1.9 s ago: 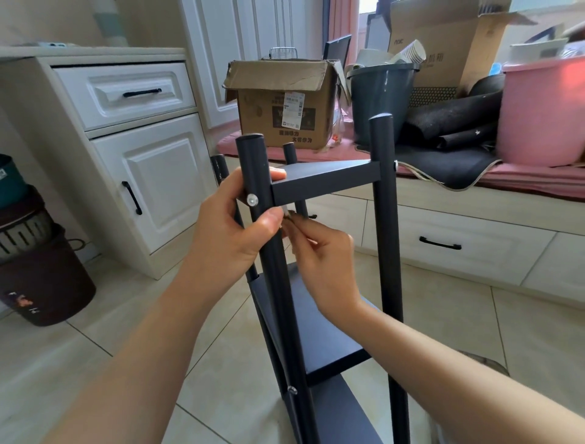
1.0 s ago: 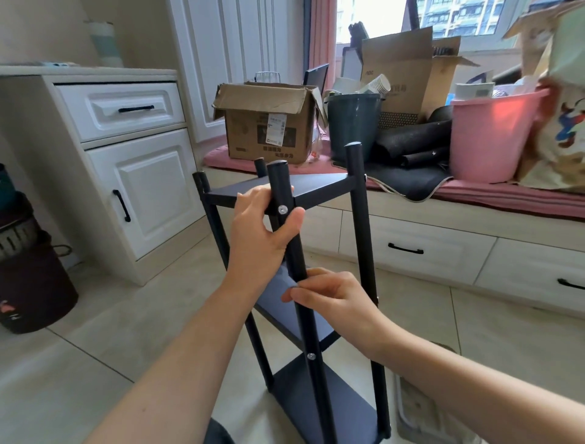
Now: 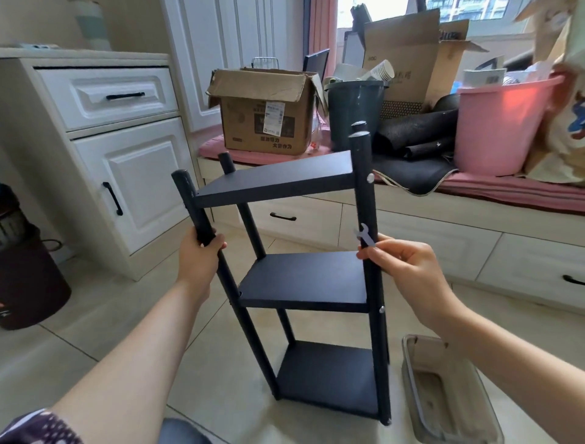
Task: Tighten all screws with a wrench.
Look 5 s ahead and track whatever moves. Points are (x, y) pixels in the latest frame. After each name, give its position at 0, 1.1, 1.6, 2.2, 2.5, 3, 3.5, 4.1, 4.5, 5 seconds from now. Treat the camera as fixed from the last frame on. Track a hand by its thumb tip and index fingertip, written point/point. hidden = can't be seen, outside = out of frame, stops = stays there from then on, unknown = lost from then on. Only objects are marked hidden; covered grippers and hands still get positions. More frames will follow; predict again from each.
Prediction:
black three-tier shelf rack: (306, 282) (307, 287) (327, 284) (323, 278) (326, 278) (327, 277) (323, 278) (323, 280) (328, 279) (330, 280)
small silver wrench: (367, 239) (384, 236) (403, 236) (329, 316) (329, 317) (311, 313) (306, 315) (304, 310) (303, 307) (298, 307)
left hand: (220, 233)/(215, 231) (240, 316)/(245, 313) (274, 289)/(277, 292) (299, 273)/(296, 271) (311, 266)/(308, 263) (311, 273)/(298, 250) (308, 273)/(295, 248) (311, 278)/(296, 254) stops
right hand: (366, 252)/(357, 258) (380, 246)/(375, 250) (401, 245)/(395, 245) (337, 320)/(328, 334) (331, 322)/(323, 327) (315, 320)/(307, 317) (310, 321)/(301, 317) (304, 314)/(298, 307) (298, 311)/(292, 303) (295, 309)/(292, 302)

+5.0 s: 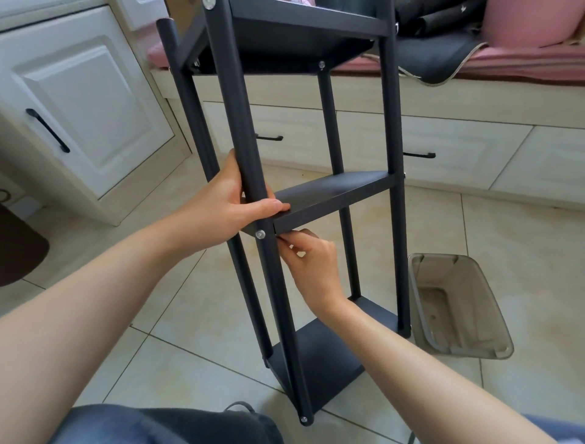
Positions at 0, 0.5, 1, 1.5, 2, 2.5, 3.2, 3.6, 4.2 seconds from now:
black three-tier shelf rack: (315, 199) (315, 197) (313, 197) (313, 199) (311, 199) (314, 199) (311, 198) (306, 200) (300, 202)
left hand: (288, 202)/(268, 168) (272, 203)/(253, 176) (278, 203)/(257, 175) (276, 203)/(254, 179) (278, 203)/(255, 178) (277, 204)/(256, 179) (271, 201)/(253, 175) (269, 203)/(247, 179) (270, 208)/(244, 183)
right hand: (276, 240)/(272, 233) (258, 239)/(254, 237) (278, 244)/(273, 240) (277, 249)/(274, 262) (276, 237)/(275, 254) (272, 239)/(272, 253) (259, 240)/(255, 240) (273, 246)/(267, 251) (283, 245)/(274, 250)

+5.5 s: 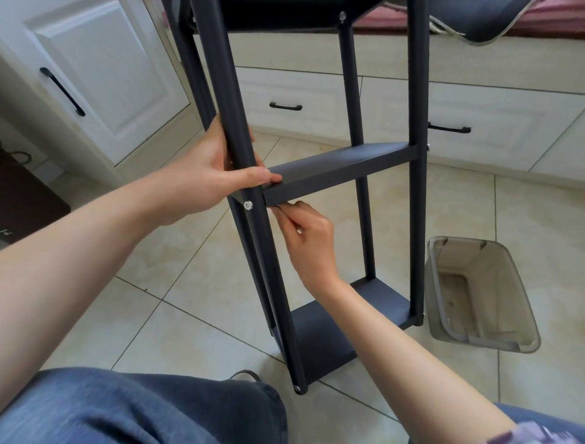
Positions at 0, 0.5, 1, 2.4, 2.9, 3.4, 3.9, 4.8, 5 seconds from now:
black three-tier shelf rack: (324, 169) (323, 170) (321, 169) (349, 176) (365, 157) (338, 158) (294, 167) (319, 173) (325, 175)
small silver wrench: (277, 206) hidden hidden (284, 7) outside outside (378, 1) (311, 221) (295, 221)
left hand: (278, 176)/(257, 143) (279, 176)/(252, 145) (269, 176)/(249, 147) (349, 180)/(337, 114) (271, 108)/(242, 100) (290, 78)/(278, 89) (250, 81)/(235, 97) (282, 77)/(265, 83) (287, 83)/(270, 85)
right hand: (279, 209)/(270, 204) (265, 214)/(260, 221) (265, 211)/(256, 207) (296, 33)/(274, 62) outside/(373, 30) outside/(448, 23) (386, 27)/(365, 60) (314, 230)/(308, 245) (297, 226)/(292, 258)

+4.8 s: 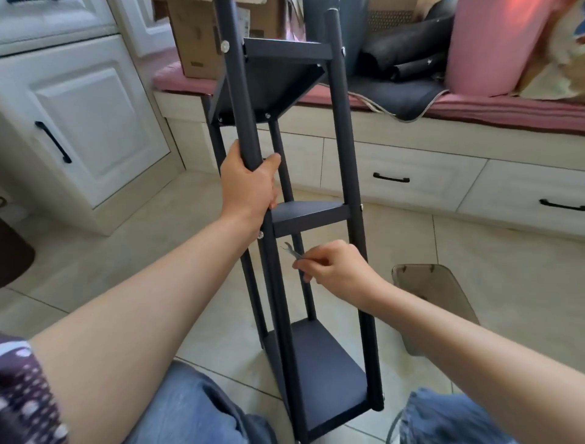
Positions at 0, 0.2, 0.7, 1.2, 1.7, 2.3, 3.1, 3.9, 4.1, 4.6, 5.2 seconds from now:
small silver wrench: (295, 253) (285, 253) (285, 247) (285, 248) (286, 247) (284, 247) (283, 247) (280, 247) (277, 248) stops
left hand: (274, 154)/(264, 158) (278, 157)/(267, 159) (267, 167)/(259, 164) (282, 156)/(267, 149) (283, 155)/(269, 152) (284, 155)/(271, 152) (278, 154)/(264, 154) stops
right hand: (298, 260)/(294, 272) (285, 257)/(285, 279) (289, 251)/(278, 256) (285, 253)/(281, 263) (287, 249)/(285, 263) (276, 245)/(283, 264) (286, 256)/(278, 267) (282, 251)/(281, 268) (278, 249)/(283, 273) (272, 242)/(269, 258) (275, 254)/(276, 269)

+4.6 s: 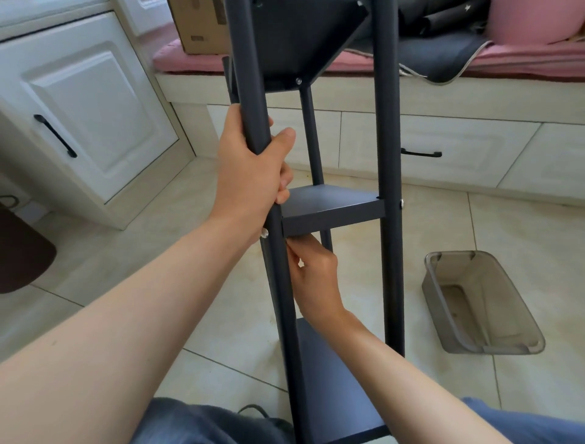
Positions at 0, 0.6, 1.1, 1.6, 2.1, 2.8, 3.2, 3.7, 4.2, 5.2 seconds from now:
black three-tier shelf rack: (324, 207) (322, 208) (320, 215) (320, 214) (328, 212) (353, 211) (358, 217) (325, 198) (324, 210) (312, 204)
small silver wrench: (291, 246) (290, 246) (298, 248) (291, 247) (319, 253) (362, 262) (388, 247) (403, 208) (416, 204) (435, 198)
left hand: (287, 130)/(267, 129) (282, 131)/(263, 129) (281, 136)/(261, 135) (282, 133)/(262, 134) (290, 132)/(269, 133) (331, 115)/(315, 118) (366, 120)/(347, 120) (263, 160)/(273, 161) (237, 185)/(210, 179) (226, 144)/(221, 165)
right hand: (286, 238)/(284, 257) (290, 252)/(292, 271) (301, 249)/(307, 270) (293, 252)/(300, 275) (288, 240)/(282, 249) (364, 271)/(364, 297) (381, 257)/(350, 266) (397, 224)/(385, 229) (410, 244)/(415, 242) (432, 210)/(416, 221)

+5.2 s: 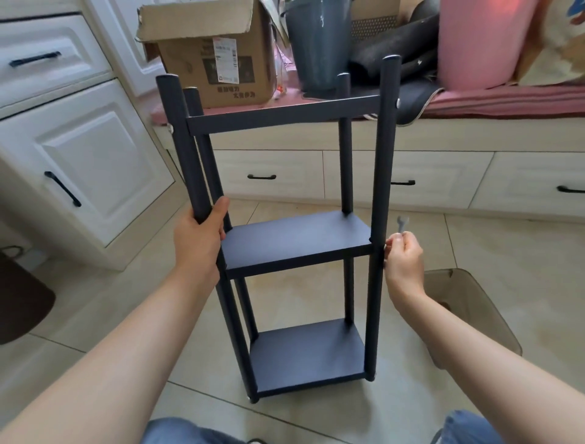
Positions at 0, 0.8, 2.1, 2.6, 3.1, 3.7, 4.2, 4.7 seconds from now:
black three-tier shelf rack: (297, 240) (339, 242) (330, 240) (329, 240) (329, 238) (315, 237) stops
small silver wrench: (401, 227) (310, 299) (301, 279) (296, 272) (287, 272) stops
left hand: (222, 196)/(219, 213) (301, 167)/(303, 173) (287, 165)/(287, 179) (284, 165)/(283, 180) (279, 166)/(277, 177) (258, 166)/(257, 178) (261, 167)/(259, 181) (258, 170)/(256, 183)
right hand: (400, 237)/(388, 248) (316, 307)/(303, 314) (315, 290)/(302, 295) (301, 275)/(291, 280) (288, 272)/(281, 281) (272, 269)/(271, 279) (296, 273)/(287, 283) (292, 274)/(281, 279)

